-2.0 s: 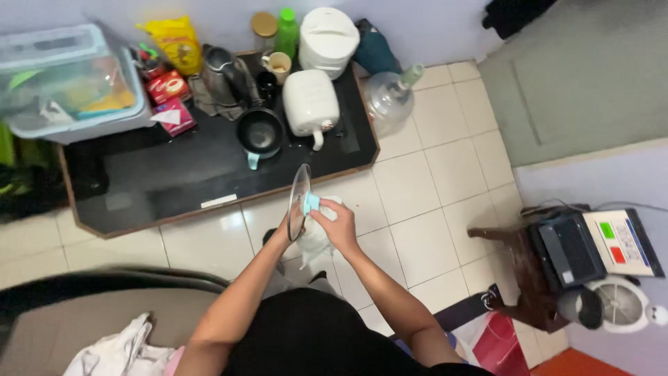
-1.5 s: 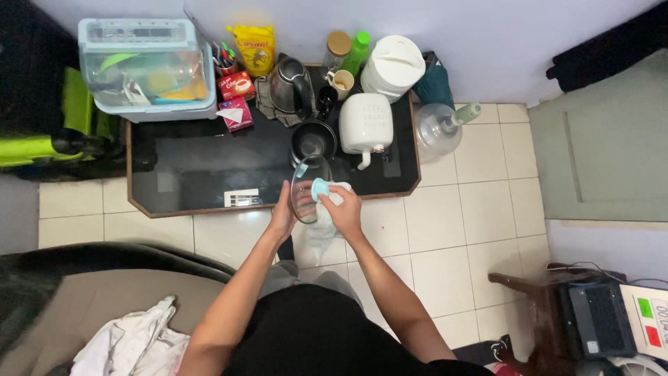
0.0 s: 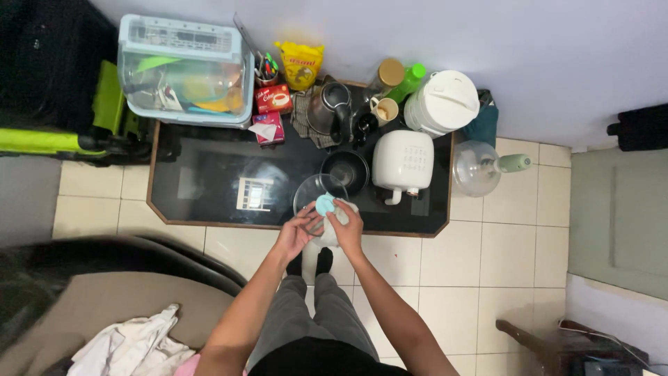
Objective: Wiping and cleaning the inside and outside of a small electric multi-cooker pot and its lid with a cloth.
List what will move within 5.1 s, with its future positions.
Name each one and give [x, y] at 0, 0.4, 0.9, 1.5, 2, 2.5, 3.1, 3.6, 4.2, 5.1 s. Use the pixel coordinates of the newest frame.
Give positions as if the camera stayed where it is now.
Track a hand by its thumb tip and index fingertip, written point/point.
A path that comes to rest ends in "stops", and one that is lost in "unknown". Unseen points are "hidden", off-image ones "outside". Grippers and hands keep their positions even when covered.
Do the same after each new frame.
glass lid with light blue knob: [322, 203] [316, 199] [272, 190] [267, 183] [266, 190] [266, 192] [296, 201] stops
light blue multi-cooker pot: [344, 172] [344, 172] [344, 172] [344, 172] [344, 172] [344, 172] [330, 187] [341, 213] [406, 234] [424, 224]
white wiping cloth: [331, 230] [327, 228] [298, 223] [295, 225] [301, 236] [301, 234] [308, 240] [321, 288] [433, 307] [466, 324]
left hand: [307, 219]/[316, 203] [298, 209]/[300, 203] [262, 208]/[266, 202] [261, 203]/[263, 199] [276, 209]/[249, 208] [273, 211]/[245, 211] [315, 196]/[310, 199] [334, 227]/[319, 225] [388, 242]/[387, 236] [396, 248]/[402, 255]
right hand: [328, 213]/[334, 199] [319, 209]/[325, 194] [284, 206]/[286, 196] [282, 207]/[283, 198] [307, 217]/[311, 213] [305, 203]/[312, 200] [313, 215]/[314, 208] [330, 255]/[334, 248] [427, 303]/[469, 289] [489, 297]/[510, 280]

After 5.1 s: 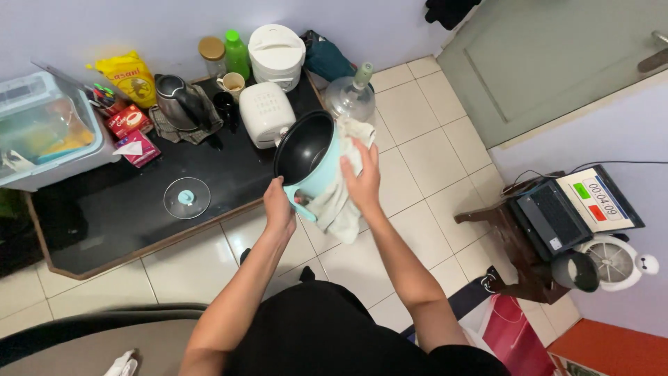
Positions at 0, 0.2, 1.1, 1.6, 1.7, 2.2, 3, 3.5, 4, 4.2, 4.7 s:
light blue multi-cooker pot: [312, 157] [310, 155] [314, 141] [298, 184] [301, 185] [316, 227] [308, 172] [307, 168] [333, 184] [341, 200] [357, 202]
white wiping cloth: [343, 193] [329, 170] [333, 191] [344, 212] [347, 222] [325, 173] [357, 185] [328, 186] [329, 216] [349, 230] [353, 239]
left hand: [279, 178]/[288, 181] [283, 181]/[290, 181] [280, 155]/[284, 138] [276, 149]/[286, 152] [262, 132]/[282, 139] [295, 150]/[301, 147] [284, 196]/[290, 195] [290, 184]/[286, 171] [311, 195]/[299, 175] [308, 197]/[306, 182] [332, 201]/[330, 188]
right hand: [344, 162]/[352, 141] [318, 191]/[321, 163] [339, 179]/[355, 152] [355, 148]/[329, 119] [354, 145]/[331, 130] [357, 159]/[330, 156] [316, 208]/[311, 180] [317, 199]/[301, 186] [327, 202]/[326, 192] [370, 204]/[367, 199] [369, 213]/[369, 212]

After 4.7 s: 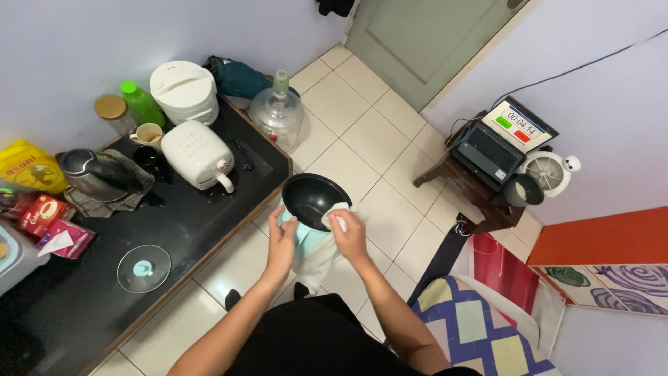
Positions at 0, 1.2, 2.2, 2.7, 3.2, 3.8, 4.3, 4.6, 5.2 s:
light blue multi-cooker pot: [315, 211] [289, 233] [261, 238] [258, 235] [258, 237] [268, 221] [285, 208] [295, 207] [293, 214]
white wiping cloth: [326, 245] [311, 265] [279, 271] [282, 262] [303, 225] [308, 220] [296, 245] [306, 245] [313, 246]
left hand: [292, 218]/[286, 205] [266, 212]/[264, 211] [237, 236]/[230, 236] [222, 236]/[217, 228] [226, 229]/[223, 225] [232, 209]/[233, 208] [262, 208]/[260, 205] [271, 210]/[269, 205] [268, 208]/[268, 205]
right hand: [332, 215]/[331, 215] [295, 259]/[289, 239] [274, 251]/[267, 240] [289, 256]/[273, 248] [298, 220]/[278, 207] [308, 210]/[295, 194] [289, 207]/[284, 195] [291, 233]/[279, 227] [312, 231]/[302, 227]

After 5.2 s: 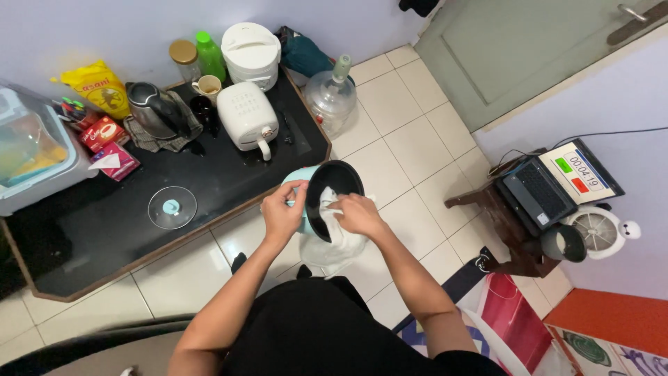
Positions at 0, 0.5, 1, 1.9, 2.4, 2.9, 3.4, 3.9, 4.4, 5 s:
light blue multi-cooker pot: [326, 198] [319, 178] [325, 171] [320, 172] [322, 191] [326, 209] [317, 207] [303, 191] [285, 174] [318, 174]
white wiping cloth: [334, 235] [349, 216] [325, 226] [330, 194] [332, 247] [354, 253] [356, 176] [348, 234] [326, 221] [317, 223]
left hand: [304, 185]/[304, 183] [280, 177]/[284, 176] [285, 191]/[289, 203] [288, 194]/[293, 199] [280, 191]/[282, 200] [286, 188]/[298, 181] [291, 198]/[304, 195] [304, 201]/[317, 205] [302, 198]/[305, 203] [305, 200]/[313, 202]
right hand: [337, 220]/[329, 214] [362, 210]/[361, 195] [335, 197]/[336, 183] [317, 204]/[330, 186] [361, 159]/[352, 157] [357, 172]/[337, 170] [370, 200]/[353, 180] [356, 172]/[343, 162] [342, 199]/[343, 186] [325, 234]/[318, 227]

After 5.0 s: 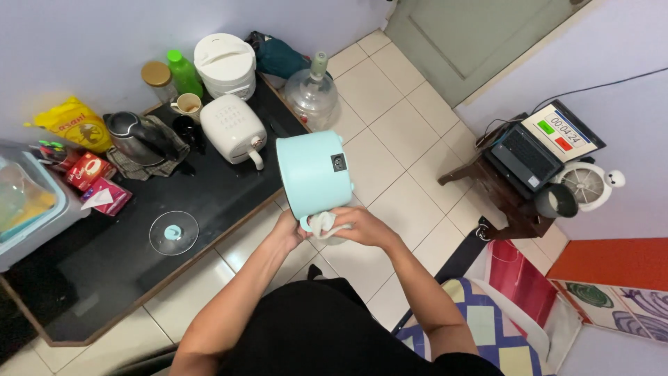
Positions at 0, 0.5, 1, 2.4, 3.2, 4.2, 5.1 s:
light blue multi-cooker pot: [314, 175] [326, 183] [353, 205] [361, 183] [340, 208] [361, 218] [344, 212]
white wiping cloth: [325, 225] [344, 246] [386, 219] [392, 211] [406, 200] [365, 159] [367, 186]
left hand: [306, 204]/[315, 204] [318, 211]/[320, 216] [332, 226]/[341, 227] [341, 211]/[347, 212] [351, 197]/[360, 197] [347, 202]/[351, 193] [315, 205]/[318, 208]
right hand: [334, 235]/[326, 228] [360, 244]/[354, 237] [372, 217]/[387, 184] [391, 216]/[392, 200] [402, 219]/[405, 197] [386, 176]/[372, 168] [362, 196]/[358, 163]

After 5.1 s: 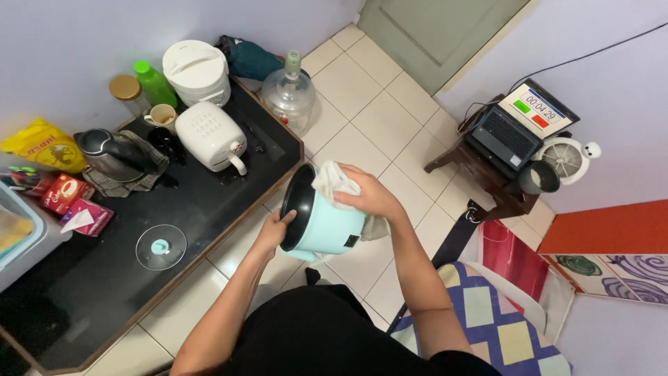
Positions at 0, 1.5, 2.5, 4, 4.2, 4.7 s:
light blue multi-cooker pot: [324, 214] [296, 201] [278, 207] [308, 233] [303, 231] [321, 240]
white wiping cloth: [339, 188] [323, 254] [331, 241] [334, 192] [346, 208] [354, 203]
left hand: [294, 211]/[298, 213] [295, 198]/[307, 193] [288, 223]/[294, 227] [296, 227]/[301, 215] [285, 215]/[284, 226] [301, 225]/[303, 235]
right hand: [335, 198]/[328, 166] [342, 187]/[333, 183] [331, 218]/[328, 210] [338, 195]/[329, 195] [333, 207]/[328, 203] [345, 199]/[342, 205]

